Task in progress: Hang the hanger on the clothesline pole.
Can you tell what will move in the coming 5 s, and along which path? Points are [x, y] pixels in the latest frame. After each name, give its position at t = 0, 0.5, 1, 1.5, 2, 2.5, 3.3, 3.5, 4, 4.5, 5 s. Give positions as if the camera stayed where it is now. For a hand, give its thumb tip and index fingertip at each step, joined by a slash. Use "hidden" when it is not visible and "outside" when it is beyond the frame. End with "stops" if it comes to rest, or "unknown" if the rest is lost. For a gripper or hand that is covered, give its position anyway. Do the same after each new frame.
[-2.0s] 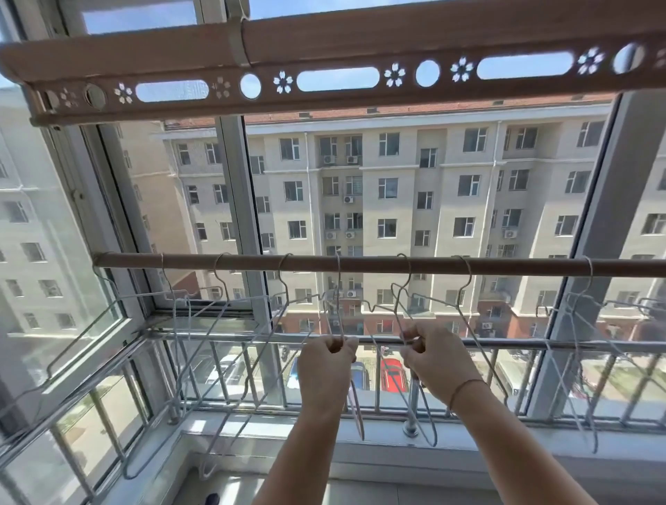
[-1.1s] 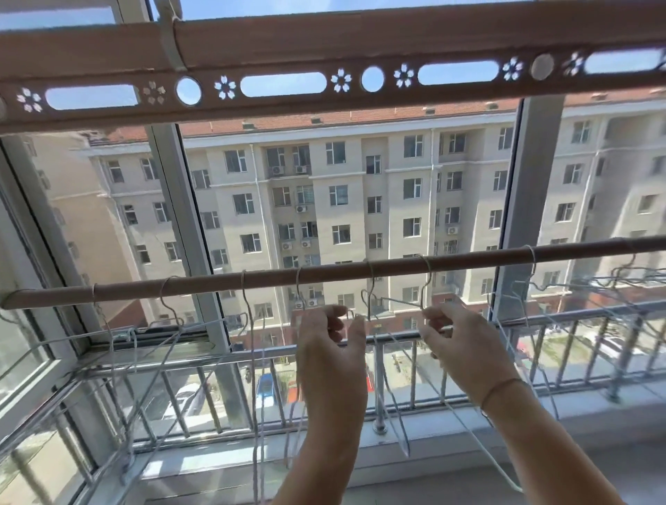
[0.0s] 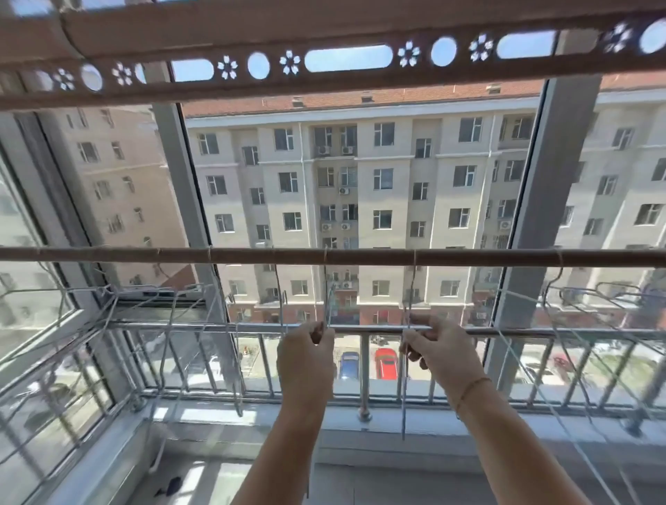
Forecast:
gray wire hanger: [321, 349] [326, 336] [342, 348] [342, 348] [342, 348] [342, 348] [342, 348] [342, 348] hidden hidden hidden
pale green wire hanger: [557, 359] [557, 359] [579, 363] [570, 379] [521, 367] [478, 364] [477, 366] [469, 364] [455, 357] stops
pale green wire hanger: hidden hidden outside outside [635, 368] [570, 369] [572, 369] [573, 369] [587, 358] stops
left hand: [328, 324]/[330, 326] [328, 311]/[324, 305] [504, 310]/[498, 302] [582, 343]/[585, 352] [534, 341]/[545, 340] [487, 335]/[500, 331] [494, 340]/[504, 337] [493, 335]/[481, 325] [654, 301]/[604, 273] outside outside
right hand: [405, 333]/[402, 321] [398, 327]/[393, 318] [529, 322]/[524, 305] outside [615, 337]/[609, 350] [561, 334]/[555, 345] [569, 342]/[559, 348] [578, 342]/[566, 345] outside outside outside

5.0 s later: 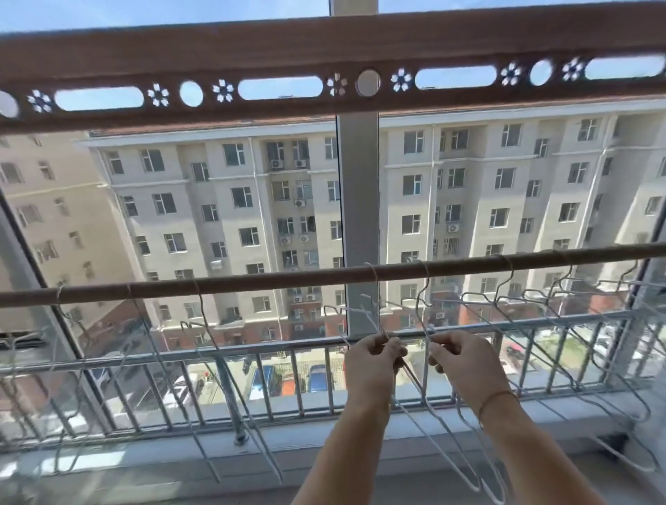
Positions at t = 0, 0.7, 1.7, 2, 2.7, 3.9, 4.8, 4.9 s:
white wire hanger: [401, 364] [303, 370] [326, 369] [326, 369] [326, 369] [326, 369] [326, 369] hidden
white wire hanger: [442, 364] [376, 365] [377, 371] stops
light gray wire hanger: [526, 349] [526, 349] [526, 349] [526, 349] [527, 351] [460, 347] [467, 355] [464, 347]
pale blue wire hanger: [583, 338] [583, 338] [583, 338] [618, 339] [604, 336] [518, 336] [498, 343] [498, 343]
left hand: [398, 343]/[405, 340] [299, 343]/[307, 340] [342, 316]/[318, 297] [512, 325]/[512, 315] [525, 336]/[531, 332] [452, 330]/[455, 325] [462, 327]/[439, 323] [493, 318]/[467, 309]
right hand: [430, 344]/[425, 346] [365, 339]/[360, 339] [433, 331]/[431, 329] [566, 318]/[559, 310] [575, 335]/[577, 336] [514, 330]/[511, 329] [551, 327]/[546, 323] [580, 322]/[575, 318]

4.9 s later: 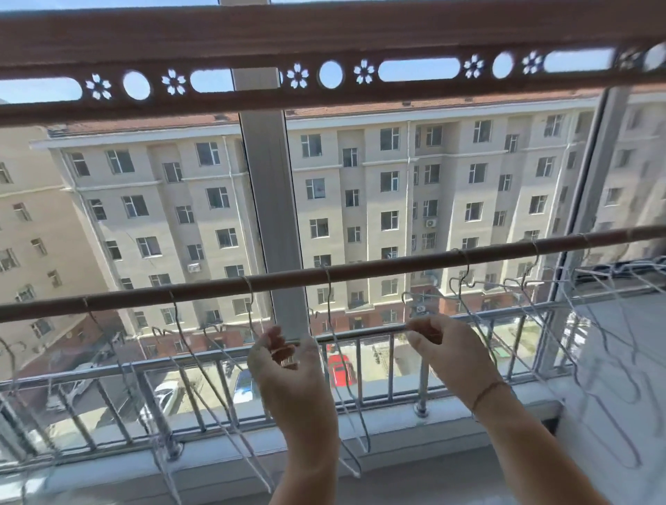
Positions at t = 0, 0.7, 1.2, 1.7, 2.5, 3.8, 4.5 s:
gray wire hanger: [473, 333] [474, 332] [446, 329] [422, 326] [407, 337] [528, 317] [528, 317]
pale pink wire hanger: [562, 344] [600, 332] [564, 321] [511, 326] [497, 339] [479, 354] [479, 354]
light gray wire hanger: hidden [590, 314] [590, 314] [590, 314] [590, 314] [586, 315] [544, 312]
white wire hanger: hidden [645, 308] [645, 308] [645, 308] [645, 308] [663, 322] [655, 314]
left hand: [306, 333]/[282, 325] [485, 319]/[473, 315] [448, 313]/[459, 313] [423, 313]/[433, 314] [415, 319]/[394, 318] [576, 307]/[596, 313] [530, 308]/[546, 305]
right hand: [407, 331]/[403, 327] [547, 322]/[542, 308] [506, 311]/[502, 313] [476, 315]/[472, 315] [480, 321]/[480, 321] [631, 314]/[612, 294] [610, 305]/[599, 292]

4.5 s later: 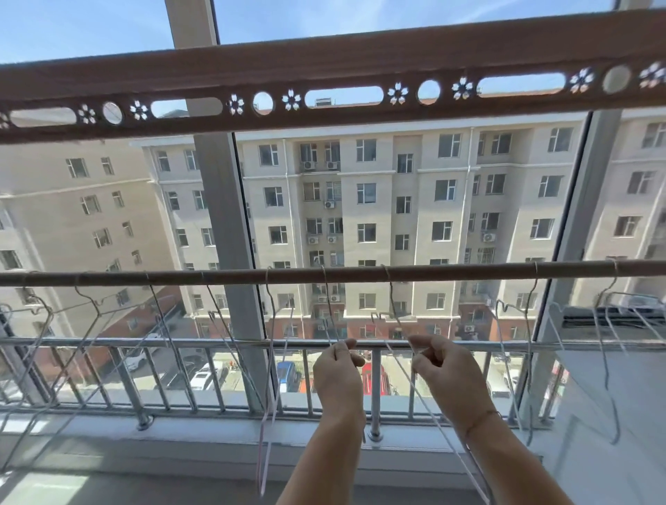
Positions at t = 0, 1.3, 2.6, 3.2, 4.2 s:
light gray wire hanger: [336, 349] [342, 353] [472, 354] stops
gray wire hanger: [520, 349] [520, 349] [553, 362] [499, 351] [484, 358]
pale blue wire hanger: [604, 344] [604, 344] [635, 362] [568, 354] [563, 355]
left hand: [338, 343]/[359, 342] [344, 342]/[359, 349] [541, 349]/[565, 355] [490, 337]/[502, 335] outside
right hand: [414, 353]/[404, 337] [425, 357]/[415, 344] [604, 350]/[598, 335] [546, 349]/[535, 336] outside

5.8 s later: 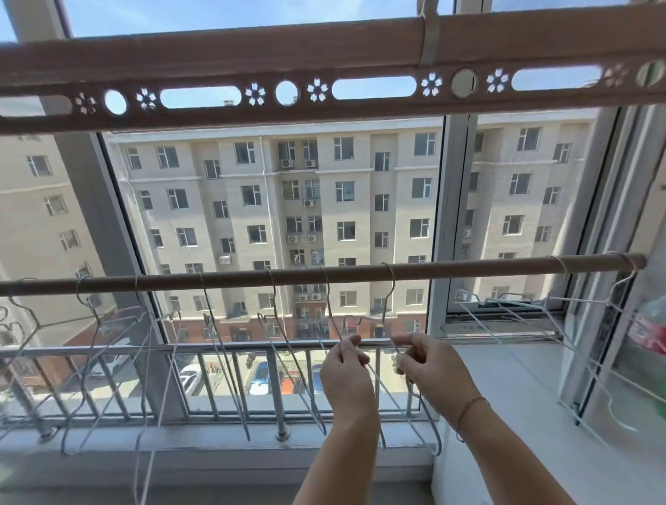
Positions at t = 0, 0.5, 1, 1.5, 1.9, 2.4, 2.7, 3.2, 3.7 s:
white wire hanger: [349, 354] [332, 358] [332, 358] [332, 358] [332, 358] [332, 358] [332, 365] [364, 370] [348, 367]
light gray wire hanger: [401, 354] [403, 358] [403, 358] [403, 358] [403, 358] [403, 358] [406, 363] [443, 363] [433, 356]
pale green wire hanger: [557, 354] [557, 354] [608, 379] [565, 369] [544, 357] [562, 359] stops
white wire hanger: [614, 338] [614, 338] [614, 338] [638, 351] [645, 343] stops
left hand: [344, 339]/[365, 337] [376, 317]/[342, 302] [614, 363]/[596, 360] [539, 350]/[552, 346] [523, 342]/[503, 334] [340, 350]/[313, 327] [351, 360]/[335, 343] [375, 369]/[367, 346] [364, 362]/[353, 347]
right hand: [397, 352]/[389, 337] [468, 341]/[460, 329] outside [649, 342]/[640, 338] [619, 333]/[629, 311] [402, 349]/[413, 339] [401, 356]/[396, 360] [446, 353]/[432, 358] [438, 352]/[428, 359]

